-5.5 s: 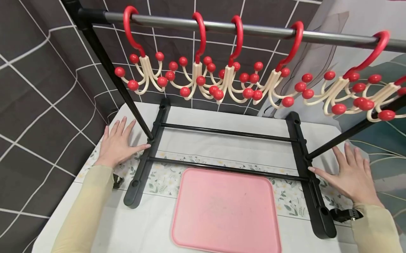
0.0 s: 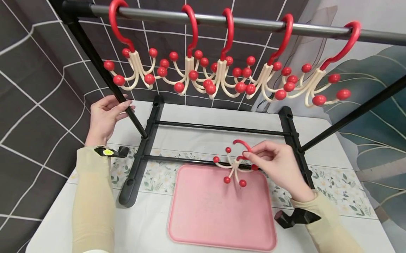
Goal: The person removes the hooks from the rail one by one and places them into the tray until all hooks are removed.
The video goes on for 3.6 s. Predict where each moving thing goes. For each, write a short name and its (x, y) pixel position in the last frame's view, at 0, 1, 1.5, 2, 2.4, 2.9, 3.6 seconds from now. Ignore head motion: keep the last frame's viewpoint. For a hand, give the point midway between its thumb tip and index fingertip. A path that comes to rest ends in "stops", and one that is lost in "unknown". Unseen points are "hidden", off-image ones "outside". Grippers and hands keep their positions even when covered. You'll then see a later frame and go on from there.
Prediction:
red and cream multi-prong hook: (236, 164) (194, 183) stops
right hand: (250, 155) (204, 181) (202, 181) (201, 177) (227, 150) (290, 118) (364, 50)

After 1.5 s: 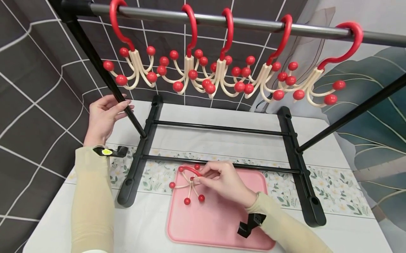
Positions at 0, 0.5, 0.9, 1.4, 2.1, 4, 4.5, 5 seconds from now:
red and cream multi-prong hook: (313, 77) (313, 77) (313, 77) (313, 77) (313, 77) (342, 74) (329, 97) (290, 126)
right hand: (201, 180) (200, 176) (226, 149) (288, 117) (361, 50) (395, 41) (376, 71) (319, 112)

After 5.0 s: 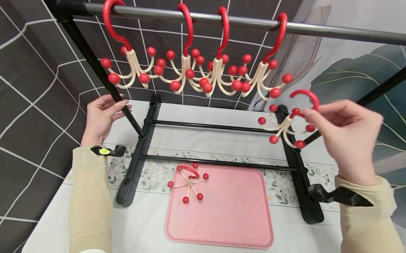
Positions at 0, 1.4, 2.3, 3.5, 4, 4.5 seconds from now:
red and cream multi-prong hook: (287, 124) (225, 177) (218, 182) stops
right hand: (315, 110) (239, 173) (231, 181) (276, 121) (302, 65) (288, 37)

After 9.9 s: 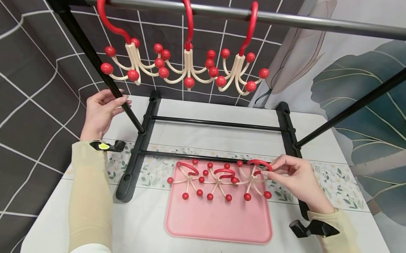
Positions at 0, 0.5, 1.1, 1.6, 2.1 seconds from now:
right hand: (271, 173) (265, 180) (267, 182) (276, 162) unknown

